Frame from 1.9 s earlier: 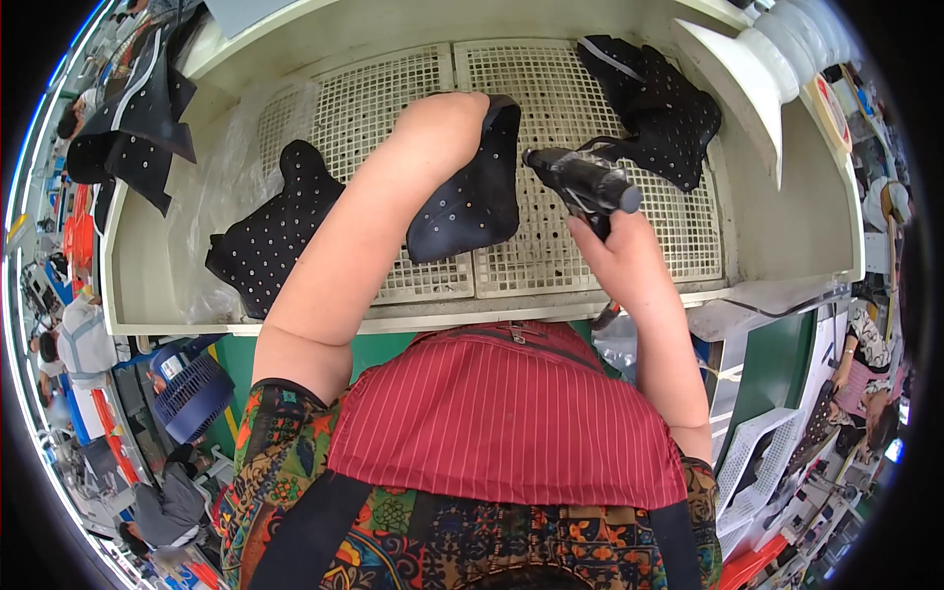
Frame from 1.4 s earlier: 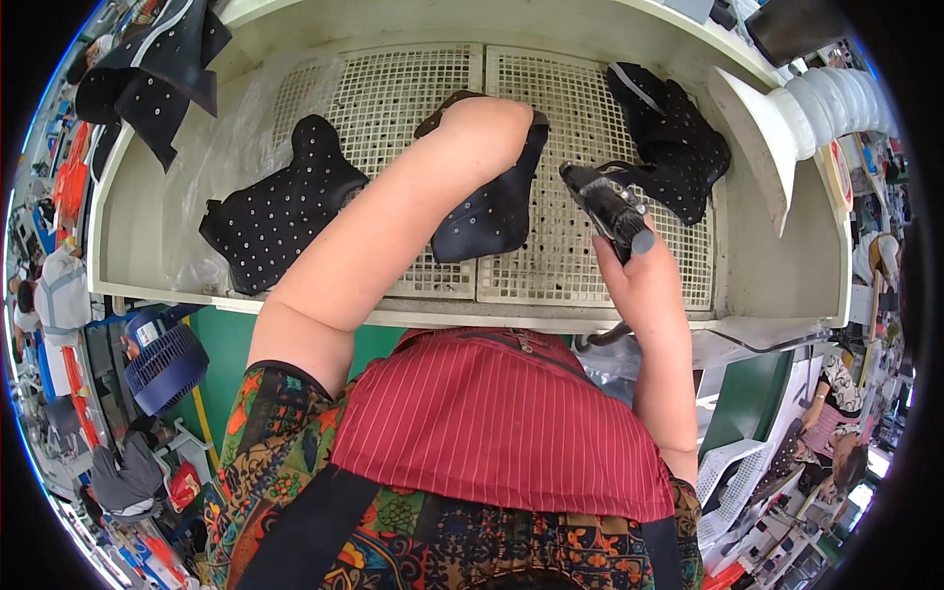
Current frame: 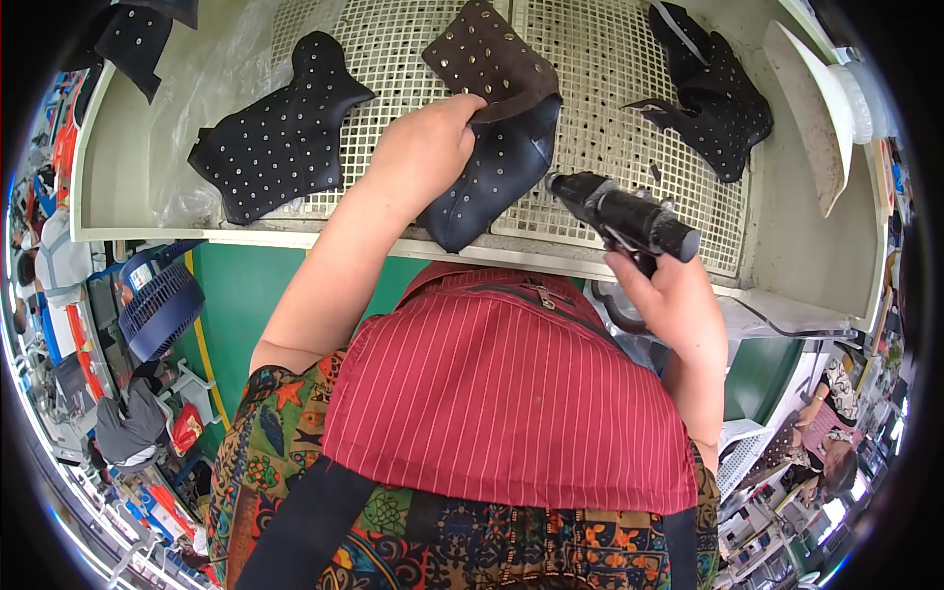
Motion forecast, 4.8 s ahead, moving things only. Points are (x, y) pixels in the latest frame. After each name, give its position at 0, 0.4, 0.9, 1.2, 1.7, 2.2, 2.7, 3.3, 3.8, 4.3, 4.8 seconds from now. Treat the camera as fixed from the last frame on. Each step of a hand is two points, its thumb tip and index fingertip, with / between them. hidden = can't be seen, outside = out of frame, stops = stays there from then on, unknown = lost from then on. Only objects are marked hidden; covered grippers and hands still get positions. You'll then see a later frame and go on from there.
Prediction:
black spray gun: (622, 215) (644, 185) (661, 188) stops
studded brown and black boot upper: (499, 133) (494, 119) (598, 276) (697, 385) (767, 471) (759, 490) (759, 490) (759, 490) (759, 490) (759, 490) (770, 468)
large white plastic basket: (742, 454) (742, 454) (742, 454) (742, 454) (742, 454) (742, 454) (722, 478) (727, 458) stops
left hand: (463, 127)/(474, 102) (455, 100)/(470, 69) (632, 222)/(693, 233) (716, 411)/(761, 414) (743, 452)/(788, 448) (688, 401)/(721, 386) (683, 418)/(705, 413) (651, 383)/(674, 375) (663, 387)/(682, 382) (663, 400)/(682, 393) (651, 389)/(669, 379)
right hand: (614, 264)/(623, 235) (632, 226)/(636, 212) (618, 357)/(722, 309) (717, 419)/(737, 418) (767, 509)/(771, 502) (730, 482)/(731, 482) (658, 512)/(658, 521) (670, 500)/(672, 506) (658, 520)/(652, 521) (694, 512)/(696, 513) (763, 412)/(759, 413)

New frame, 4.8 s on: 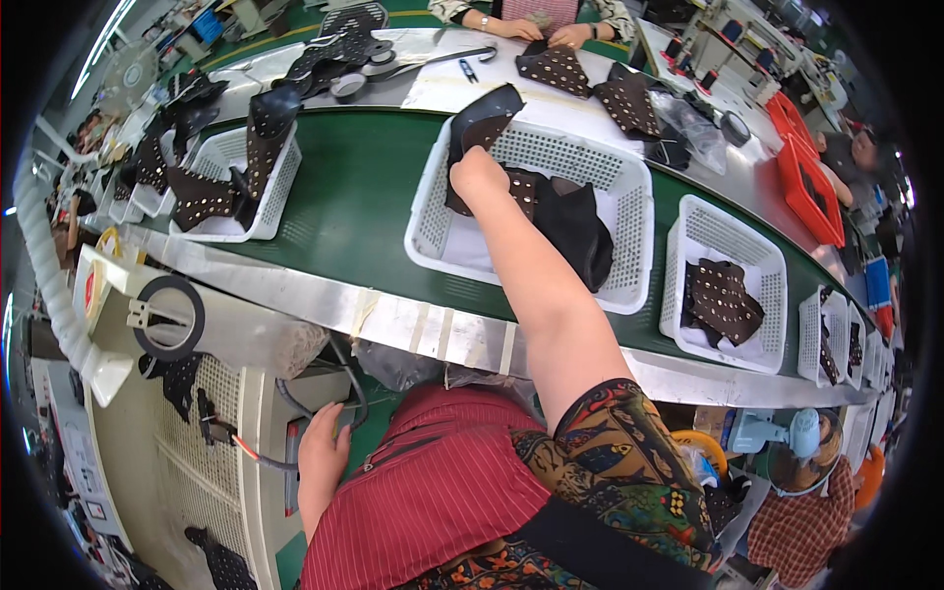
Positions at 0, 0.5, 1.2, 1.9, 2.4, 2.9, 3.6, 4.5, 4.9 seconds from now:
studded brown and black boot upper: (484, 147) (672, 160) (711, 258) (712, 279) (712, 279) (712, 279) hidden hidden hidden
studded brown and black boot upper: (723, 301) (723, 301) (729, 307) (735, 312) (806, 338) (303, 433) (173, 555) (155, 540) (160, 541)
left hand: (346, 430)/(339, 408) (357, 390)/(356, 365) (365, 403)/(364, 381) (378, 408)/(376, 387) (404, 382)/(405, 358) (286, 321)/(348, 307) (225, 535)/(217, 521) (190, 533)/(172, 524) (190, 524)/(174, 521)
right hand: (458, 165)/(475, 160) (694, 147)/(680, 138) (733, 269)/(742, 277) (705, 305)/(709, 303) (827, 323)/(833, 316) (425, 465)/(387, 467) (198, 530)/(177, 481) (146, 496)/(126, 484) (176, 513)/(176, 509)

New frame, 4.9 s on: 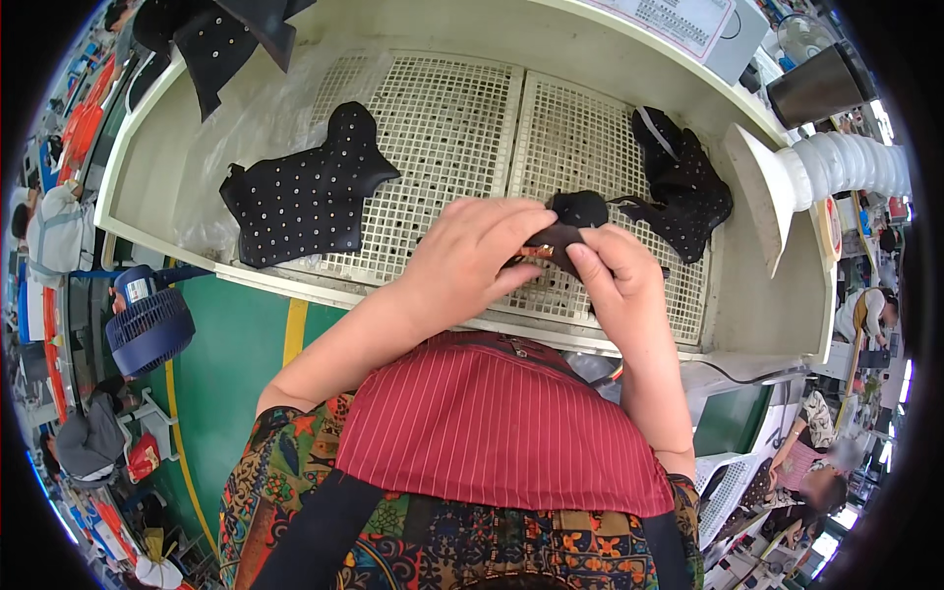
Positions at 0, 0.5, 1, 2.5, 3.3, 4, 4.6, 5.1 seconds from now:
black spray gun: (629, 269) (629, 269) (629, 269) (629, 269) (629, 269) (629, 269) (619, 272) (645, 241)
studded brown and black boot upper: (558, 240) (560, 249) (538, 265) (538, 210) (530, 215) (513, 207) (514, 224) (507, 208)
left hand: (530, 259)/(541, 223) (527, 253)/(512, 231) (481, 266)/(456, 269) (532, 206)/(535, 154) (485, 221)/(497, 204) (469, 188)/(472, 170) (515, 186)/(499, 184) (510, 157)/(511, 172)
right hand: (572, 252)/(571, 242) (568, 236)/(566, 224) (576, 256)/(581, 245) (540, 284)/(537, 268) (578, 188)/(569, 171) (578, 169)/(583, 157) (621, 306)/(624, 296) (627, 274)/(623, 261)

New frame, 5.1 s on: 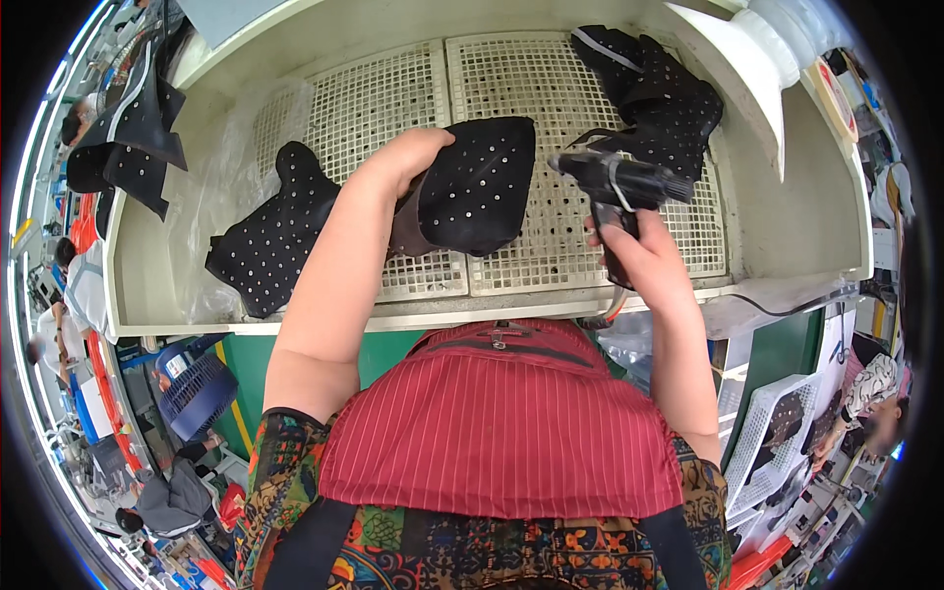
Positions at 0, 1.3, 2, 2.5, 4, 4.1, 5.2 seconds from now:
black spray gun: (619, 178) (598, 244) (567, 256) (597, 268) (526, 224) (525, 223) (581, 217)
studded brown and black boot upper: (466, 189) (476, 201) (470, 212) (470, 205) (451, 201) (455, 200) (461, 156)
left hand: (448, 137)/(459, 150) (469, 159)/(469, 154) (456, 169)/(451, 157) (443, 167)/(434, 155) (415, 209)/(415, 173) (419, 207)/(421, 172) (401, 167)/(417, 134)
right hand: (606, 224)/(601, 208) (609, 276)/(621, 244) (587, 270)/(590, 239) (612, 297)/(614, 262) (533, 268)/(542, 230) (532, 264)/(541, 229) (570, 260)/(568, 223)

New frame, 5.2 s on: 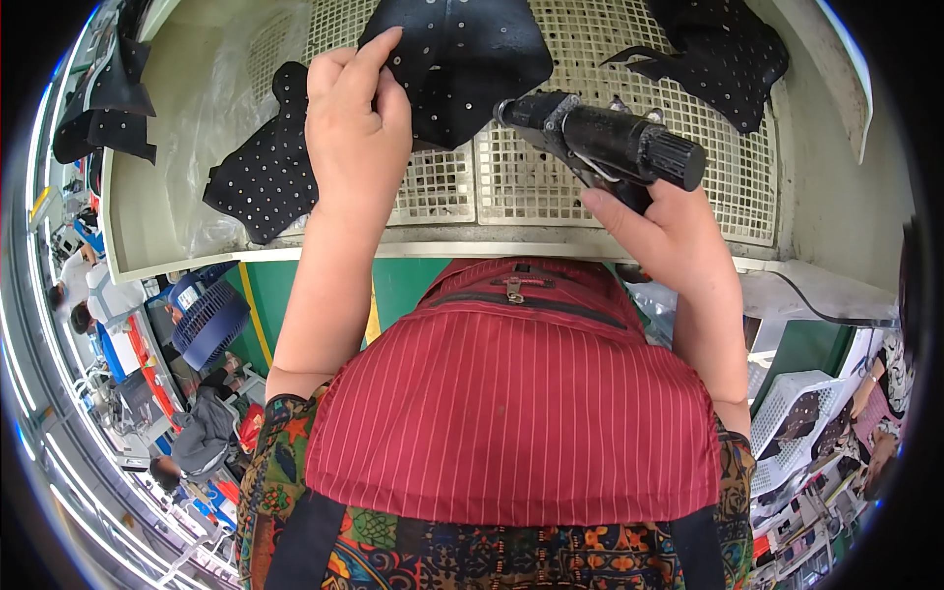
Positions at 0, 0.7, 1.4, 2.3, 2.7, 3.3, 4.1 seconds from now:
black spray gun: (597, 139) (544, 123) (577, 131) (676, 142) (659, 162) hidden hidden
studded brown and black boot upper: (457, 62) (467, 62) (482, 53) (488, 34) (445, 121) (450, 126) (385, 109)
left hand: (384, 78)/(400, 38) (395, 134)/(407, 53) (415, 111)/(433, 36) (429, 78)/(452, 12) (321, 94)/(363, 53) (332, 141)/(245, 60) (285, 119)/(306, 102)
right hand: (590, 196)/(591, 149) (549, 175)/(558, 130) (578, 183)/(587, 141) (662, 194)/(670, 177) (699, 182)/(718, 153) outside (470, 20)/(469, 13)

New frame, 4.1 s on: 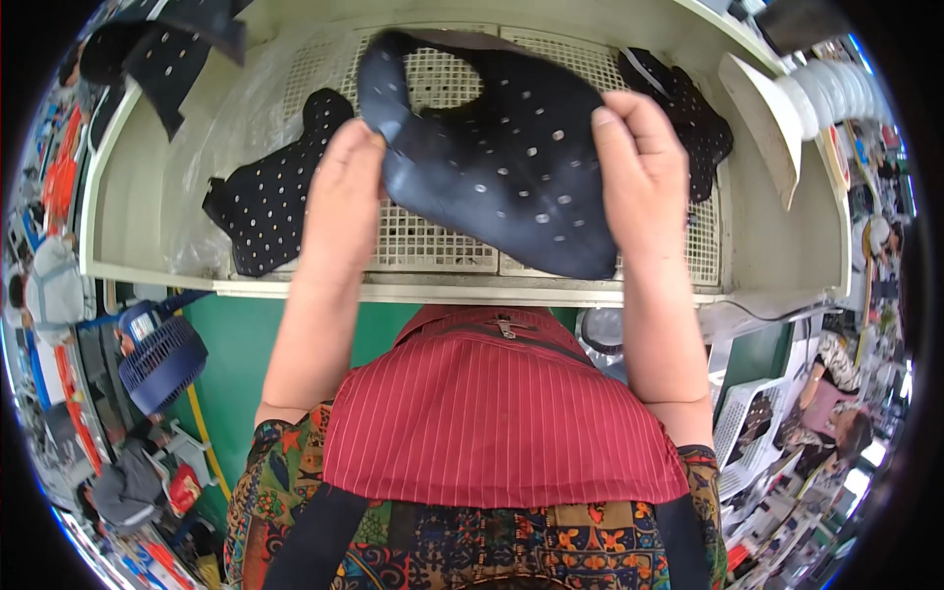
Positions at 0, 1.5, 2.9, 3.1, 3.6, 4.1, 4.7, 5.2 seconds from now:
black spray gun: hidden (649, 219) (614, 181) (624, 194) (617, 195) (627, 250) (647, 227) (670, 227)
studded brown and black boot upper: (501, 155) (522, 166) (539, 154) (541, 158) (523, 169) (521, 173) (521, 172) (630, 160)
left hand: (379, 135)/(401, 127) (558, 78)/(542, 84) (583, 81)/(566, 84) (582, 83)/(567, 87) (537, 91)/(535, 93) (539, 92)/(535, 94) (524, 86)/(519, 85) (615, 102)/(635, 97)
right hand: (598, 113)/(590, 107) (652, 251)/(666, 244) (612, 218)/(636, 176) (619, 233)/(645, 188) (616, 230)/(632, 208) (631, 279)/(642, 245) (641, 262)/(645, 237) (681, 261)/(691, 243)

